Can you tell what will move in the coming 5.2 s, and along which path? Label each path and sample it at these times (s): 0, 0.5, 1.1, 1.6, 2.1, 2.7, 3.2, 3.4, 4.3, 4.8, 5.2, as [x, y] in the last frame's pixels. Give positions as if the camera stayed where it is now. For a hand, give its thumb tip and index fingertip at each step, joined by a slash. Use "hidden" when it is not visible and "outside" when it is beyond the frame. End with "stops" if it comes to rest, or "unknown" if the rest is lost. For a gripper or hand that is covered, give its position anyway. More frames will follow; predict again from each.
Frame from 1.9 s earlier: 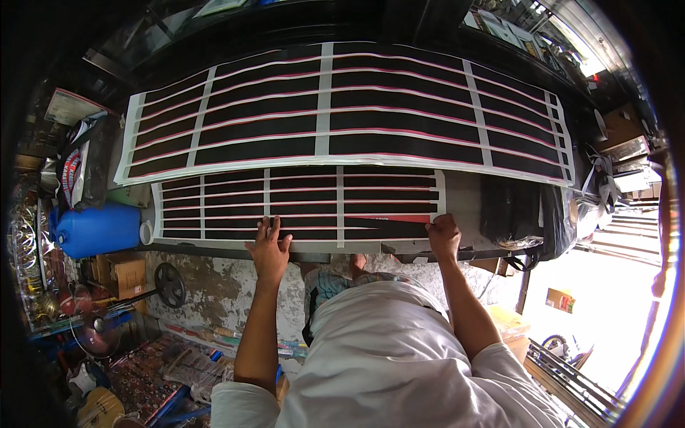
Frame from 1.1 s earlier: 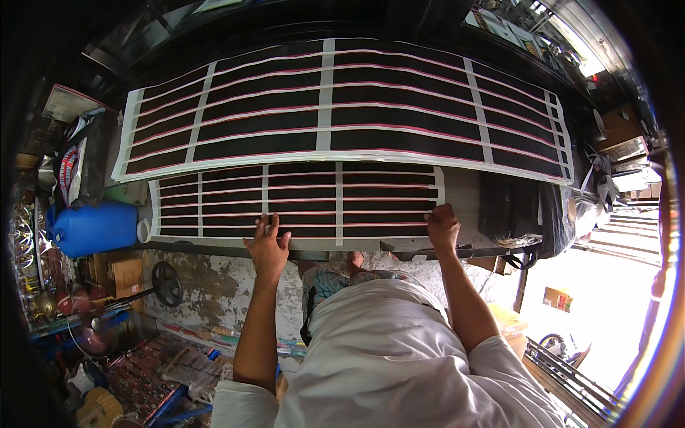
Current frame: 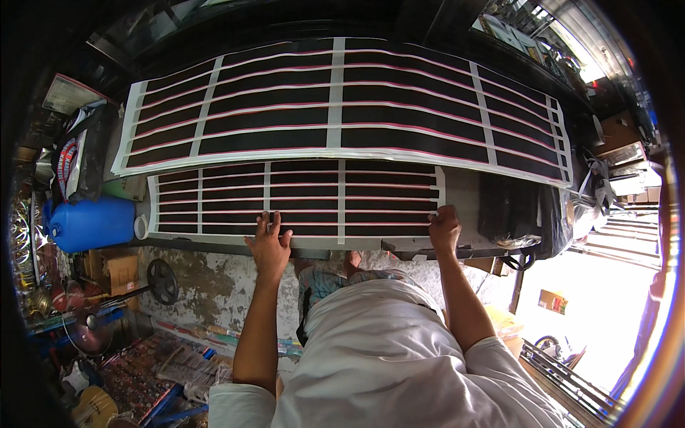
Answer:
long black strip with red edge: [305, 218] [310, 216] [301, 212] [288, 204] [284, 200] [272, 212] [259, 221] [267, 221] [306, 214] stops
left hand: [290, 232]/[276, 214] [309, 242]/[293, 219] [343, 241]/[334, 219] [331, 224]/[327, 214] [331, 223]/[328, 215] [332, 222]/[330, 217] [332, 221]/[330, 217] [331, 221]/[329, 216] [301, 214]/[296, 206] [270, 216]/[263, 202] [270, 216]/[263, 203]
right hand: [432, 217]/[440, 213] [419, 221]/[416, 215] [359, 235]/[353, 224] [356, 229]/[353, 222] [353, 227]/[350, 219] [345, 221]/[342, 214] [358, 238]/[347, 227] [357, 238]/[346, 227] [405, 215]/[404, 209] [424, 205]/[436, 203] [431, 201]/[436, 200]

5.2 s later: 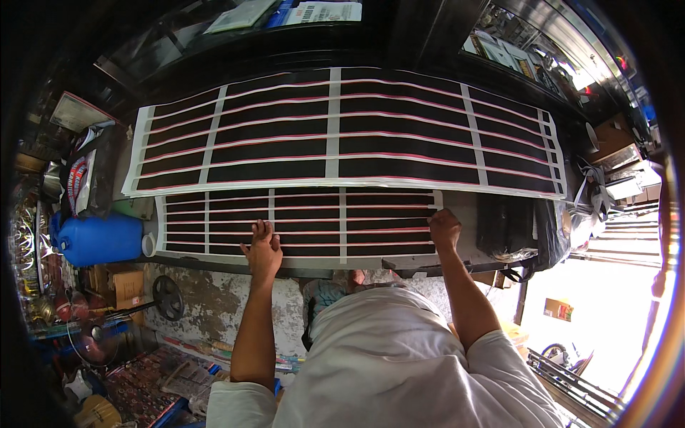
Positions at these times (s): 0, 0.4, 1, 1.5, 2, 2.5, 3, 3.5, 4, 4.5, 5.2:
left hand: [274, 237]/[268, 224] [274, 237]/[268, 223] [306, 246]/[299, 228] [344, 252]/[336, 232] [347, 253]/[337, 232] [337, 245]/[329, 228] [330, 236]/[328, 222] [331, 237]/[330, 223] [311, 234]/[308, 222] [278, 242]/[270, 225] [281, 241]/[271, 226]
right hand: [429, 218]/[434, 218] [429, 219]/[434, 218] [436, 223]/[439, 217] [362, 246]/[354, 232] [358, 247]/[351, 231] [361, 240]/[353, 223] [361, 237]/[350, 222] [361, 239]/[350, 223] [370, 231]/[364, 219] [430, 226]/[439, 224] [429, 224]/[437, 226]

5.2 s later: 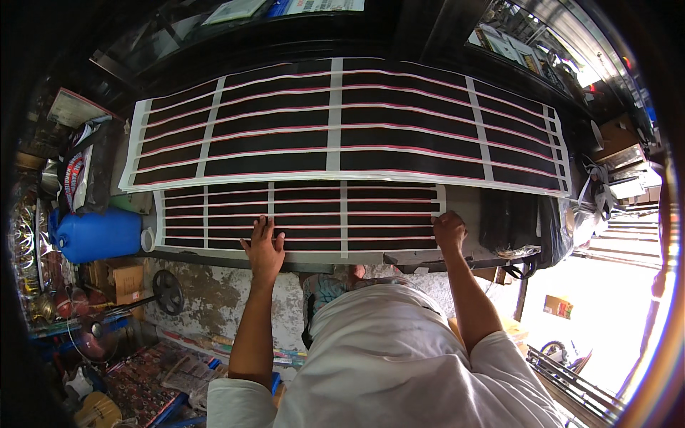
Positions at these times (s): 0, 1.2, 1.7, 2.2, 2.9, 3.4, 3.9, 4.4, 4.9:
right hand: [432, 219]/[439, 221] [432, 217]/[439, 218] [434, 219]/[442, 213] [436, 219]/[443, 212] [358, 230]/[353, 223] [351, 227]/[348, 217] [352, 224]/[350, 216] [357, 232]/[351, 227] [351, 230]/[344, 228]

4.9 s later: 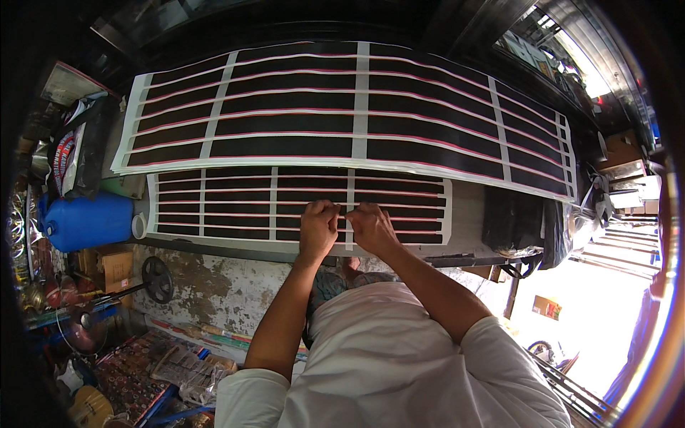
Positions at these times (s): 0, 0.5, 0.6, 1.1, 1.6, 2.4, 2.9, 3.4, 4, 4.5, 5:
long black strip with red edge: [302, 209] [301, 210] [301, 210] [303, 209] [323, 209] stops
left hand: [335, 215]/[338, 207] [332, 218]/[337, 207] [333, 217]/[337, 207] [335, 216]/[337, 207] [274, 207]/[268, 192] stops
right hand: [354, 222]/[347, 219] [358, 220]/[355, 217] [356, 216]/[355, 210] [353, 215]/[353, 205] [436, 204]/[445, 201] [432, 199]/[438, 199] [433, 199]/[441, 202] [433, 200]/[441, 200] [413, 204]/[412, 198] [356, 203]/[353, 197] [351, 202]/[348, 194]

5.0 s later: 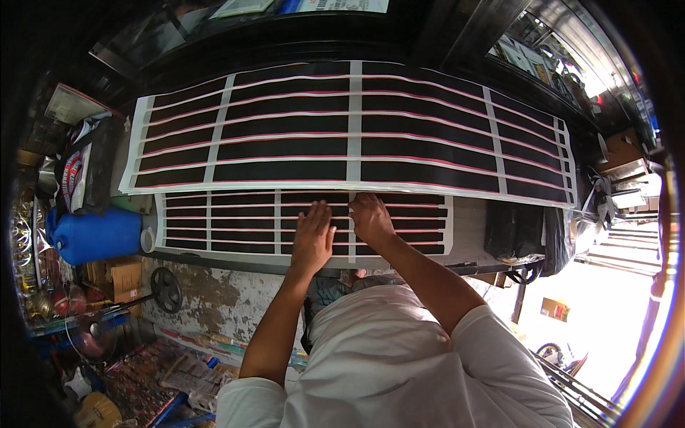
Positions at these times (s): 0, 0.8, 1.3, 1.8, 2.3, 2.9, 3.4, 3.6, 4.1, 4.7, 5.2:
long black strip with red edge: [305, 211] [311, 212] [313, 213] [320, 214] stops
left hand: [336, 229]/[333, 209] [335, 238]/[328, 216] [322, 237]/[315, 214] [308, 226]/[297, 206] [288, 211]/[277, 193] unknown
right hand: [355, 214]/[352, 207] [354, 216]/[352, 208] [355, 216]/[354, 210] [427, 204]/[433, 199] [430, 199]/[441, 196] [438, 195]/[442, 192] [439, 197]/[442, 201] [438, 197]/[442, 201] [434, 197]/[441, 197] [363, 204]/[359, 197] [353, 201]/[351, 195]

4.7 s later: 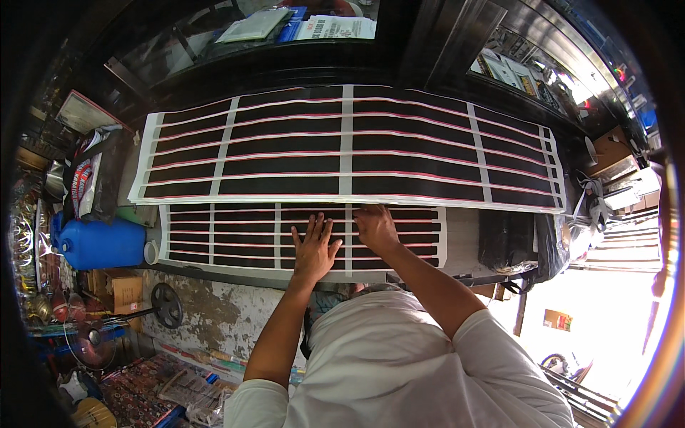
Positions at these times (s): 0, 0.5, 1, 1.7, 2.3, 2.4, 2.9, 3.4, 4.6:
left hand: [339, 242]/[330, 220] [340, 241]/[330, 219] [326, 237]/[313, 217] [312, 228]/[299, 211] [294, 216]/[282, 204] [293, 217]/[281, 204] [293, 218]/[282, 207] [298, 217]/[287, 202] [293, 220]/[281, 205]
right hand: [359, 221]/[355, 214] [349, 218]/[348, 213] [351, 221]/[350, 214] [419, 214]/[428, 206] [425, 197]/[433, 187] [425, 195]/[433, 186] [428, 188]/[436, 179] [437, 195]/[445, 186] [432, 204]/[438, 195]

